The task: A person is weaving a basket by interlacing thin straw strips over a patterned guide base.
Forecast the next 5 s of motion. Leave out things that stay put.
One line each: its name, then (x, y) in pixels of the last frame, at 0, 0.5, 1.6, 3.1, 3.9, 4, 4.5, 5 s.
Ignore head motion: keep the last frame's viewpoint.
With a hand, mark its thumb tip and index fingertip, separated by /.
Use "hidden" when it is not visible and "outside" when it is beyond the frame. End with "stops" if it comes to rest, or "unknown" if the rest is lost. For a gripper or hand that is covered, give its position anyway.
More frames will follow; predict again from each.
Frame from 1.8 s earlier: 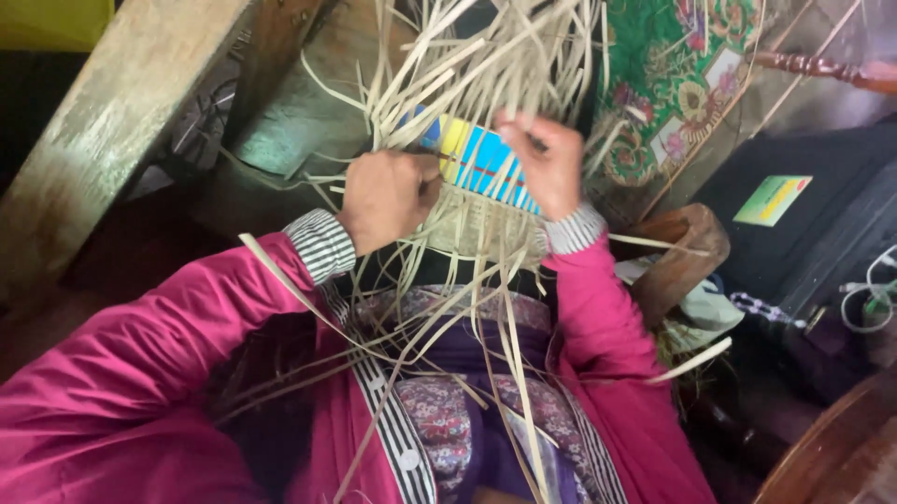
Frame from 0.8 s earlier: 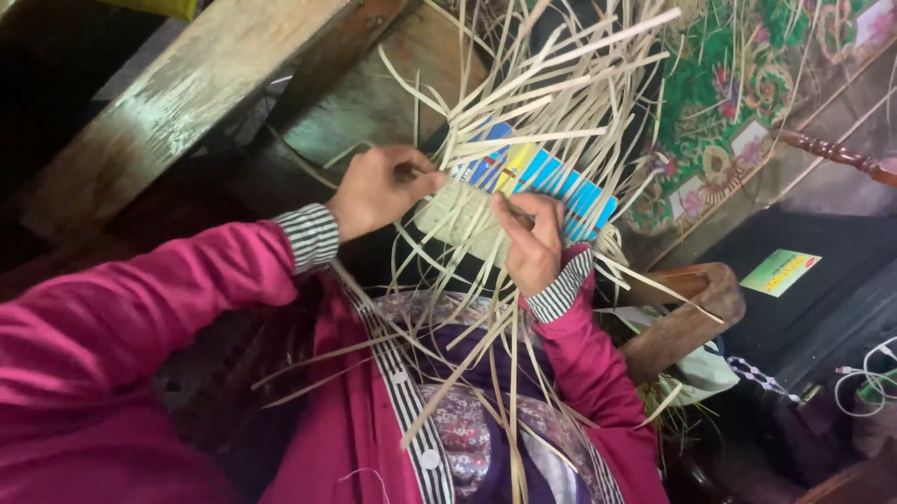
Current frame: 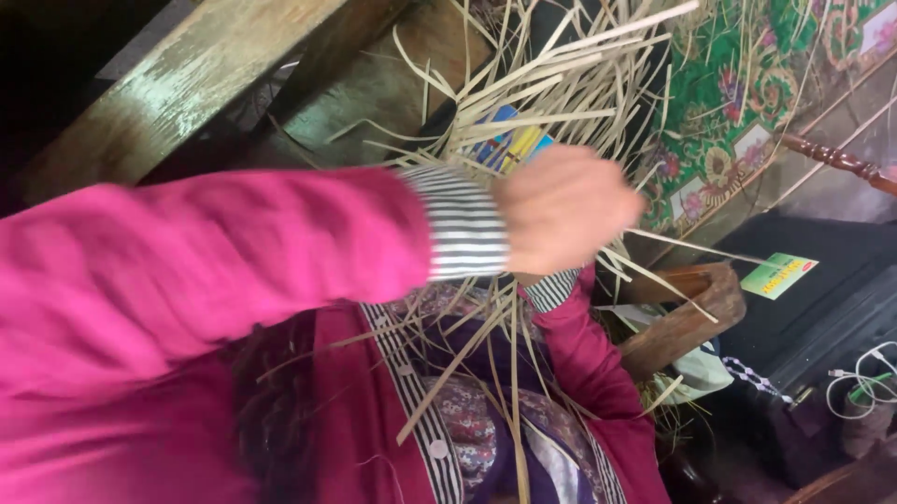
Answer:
straw weaving around a blue and yellow guide: (502, 168) (524, 192) (531, 193) (540, 198) (533, 200) (535, 199) (532, 209) (525, 174)
long thin straw strip: (491, 171) (557, 221) (565, 183) (547, 206) (536, 201) (537, 200) (527, 214) (521, 177)
left hand: (589, 222)/(579, 237) (641, 304)/(636, 302) (466, 167)/(464, 168) (523, 187)/(532, 195) (514, 189)/(517, 169) (507, 184)/(508, 167) (494, 213)/(507, 135) (485, 168)/(507, 92)
right hand: (506, 210)/(507, 200) (499, 207)/(504, 178) (526, 202)/(531, 182) (536, 205)/(538, 205) (538, 205)/(540, 205) (534, 201)/(537, 200) (542, 218)/(534, 216) (544, 188)/(532, 185)

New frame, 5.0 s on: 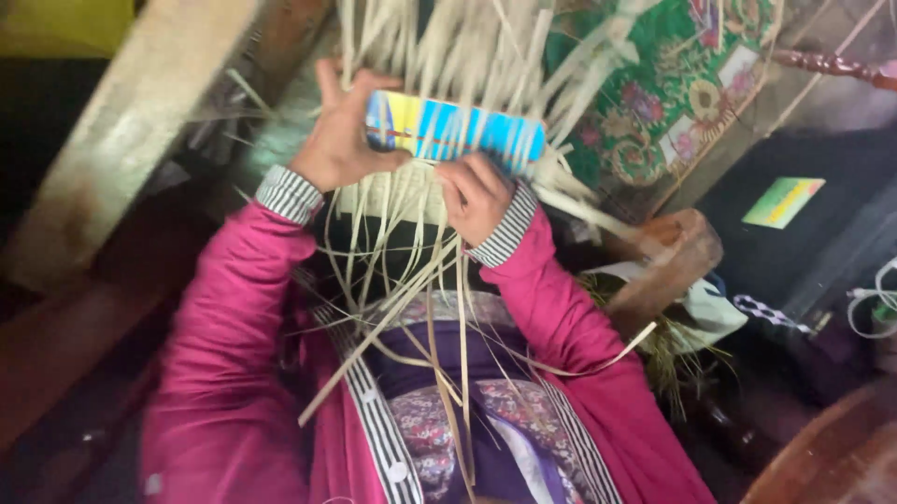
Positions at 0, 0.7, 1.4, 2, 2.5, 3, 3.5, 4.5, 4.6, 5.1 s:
straw weaving around a blue and yellow guide: (437, 160) (476, 162) (463, 149) stops
long thin straw strip: (435, 162) (504, 164) (456, 150) (456, 151) (451, 152) (451, 156) (458, 155) stops
left hand: (404, 160)/(401, 85) (437, 156)/(417, 90) (435, 154)/(413, 88) (429, 153)/(431, 152) (404, 151)/(411, 154) (395, 155)/(398, 160) (434, 147)/(434, 145) (420, 150)/(427, 154) (420, 153)/(428, 156) (426, 149)/(431, 145)
right hand: (454, 170)/(444, 169) (605, 160)/(602, 155) (469, 158)/(451, 148) (469, 162)/(454, 154) (458, 150)/(458, 151) (466, 158)/(464, 151) (470, 159)/(471, 157) (474, 150)/(469, 148) (474, 151)/(470, 149) (478, 153)/(460, 155)

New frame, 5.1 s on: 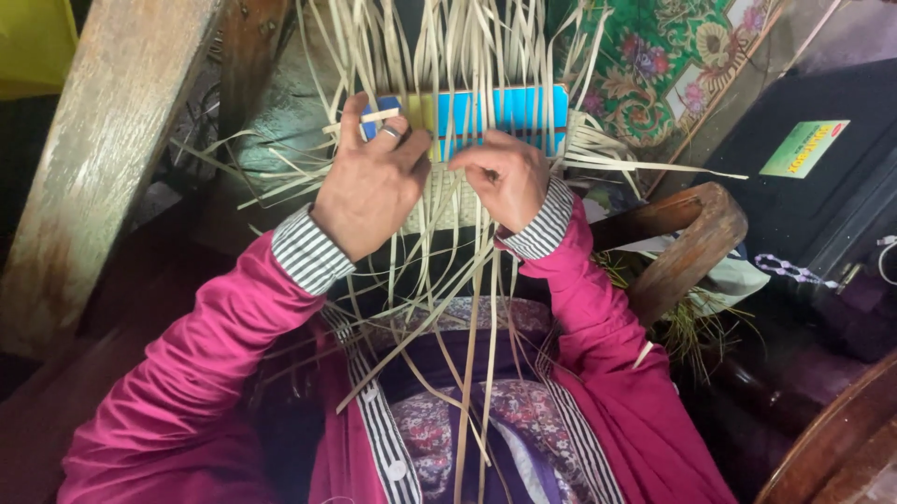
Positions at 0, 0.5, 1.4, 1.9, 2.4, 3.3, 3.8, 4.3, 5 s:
long thin straw strip: (448, 164) (448, 164) (442, 164) (434, 165) (443, 163) (448, 159) (448, 159) (470, 153) hidden
left hand: (413, 165)/(419, 161) (403, 149)/(409, 151) (383, 164)/(391, 168) (387, 177)/(384, 176) (396, 173)/(387, 169) (424, 159)/(408, 101) (417, 157)/(418, 104) (412, 163)/(416, 104) (405, 163)/(413, 108)
right hand: (471, 159)/(451, 164) (479, 157)/(446, 166) (477, 169)/(455, 167) (443, 168)/(444, 166) (452, 157)/(456, 158) (455, 155)/(468, 172) (455, 153)/(470, 170) (519, 132)/(516, 126) (419, 187)/(423, 189)

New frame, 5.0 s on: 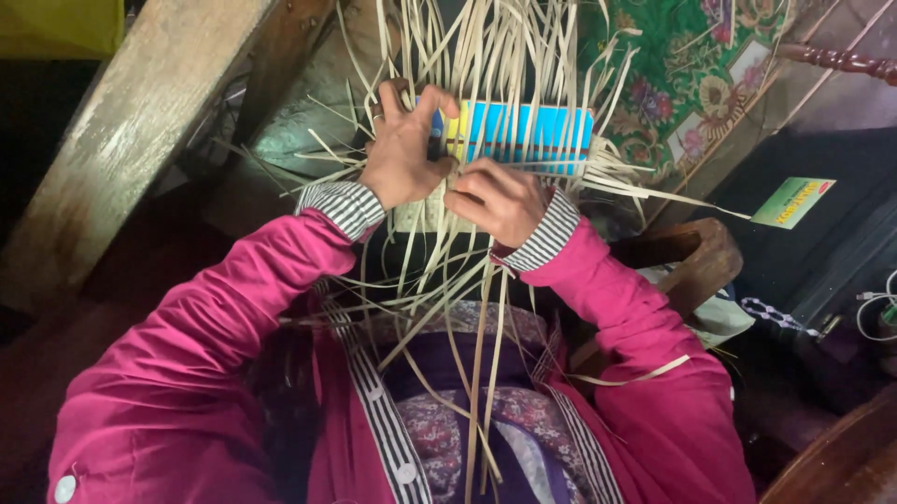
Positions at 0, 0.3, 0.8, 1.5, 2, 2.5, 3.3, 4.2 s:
left hand: (433, 166)/(450, 115) (433, 167)/(450, 115) (445, 165)/(452, 115) (446, 168)/(447, 114) (444, 171)/(448, 117) (456, 161)/(444, 115) (469, 167)/(454, 108) (462, 172)/(452, 113)
right hand: (446, 190)/(450, 192) (456, 172)/(460, 175) (467, 117)/(469, 113) (468, 157)/(480, 162) (464, 161)/(467, 165) (456, 201)/(460, 193) (450, 231)/(465, 175) (466, 61)/(475, 62)

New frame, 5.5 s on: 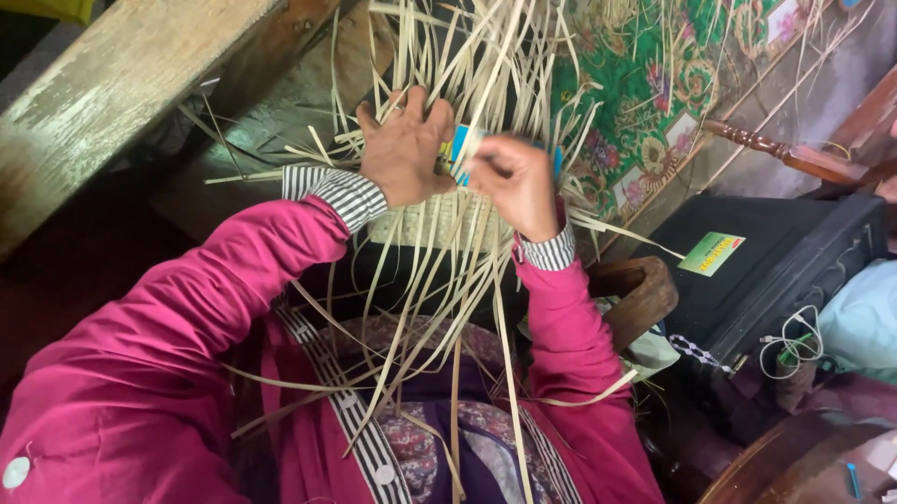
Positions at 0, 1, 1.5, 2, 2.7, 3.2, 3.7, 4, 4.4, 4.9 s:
right hand: (465, 164)/(466, 161) (464, 159)/(463, 156) (436, 245)/(441, 242) (414, 308)/(410, 300) (457, 244)/(460, 225) (496, 172)/(488, 166) (461, 194)/(461, 196) (467, 163)/(471, 156) (479, 109)/(487, 118) (469, 138)/(474, 129)

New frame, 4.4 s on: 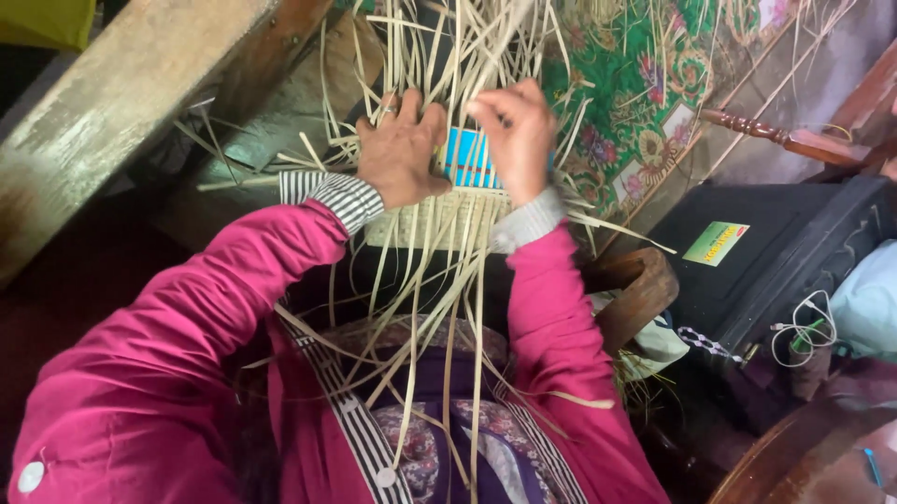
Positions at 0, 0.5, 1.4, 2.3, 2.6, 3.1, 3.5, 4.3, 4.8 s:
left hand: (449, 186)/(435, 132) (451, 181)/(435, 136) (448, 179)/(435, 128) (454, 185)/(435, 133) (451, 187)/(436, 134) (454, 185)/(437, 129) (462, 185)/(439, 130) (460, 187)/(444, 129) (469, 182)/(436, 122)
right hand: (465, 107)/(473, 115) (457, 137)/(461, 128) (432, 261)/(439, 255) (473, 226)/(462, 223) (450, 230)/(461, 210) (459, 128)/(469, 130) (479, 121)/(482, 129) (480, 154)/(489, 161) (426, 264)/(427, 264)

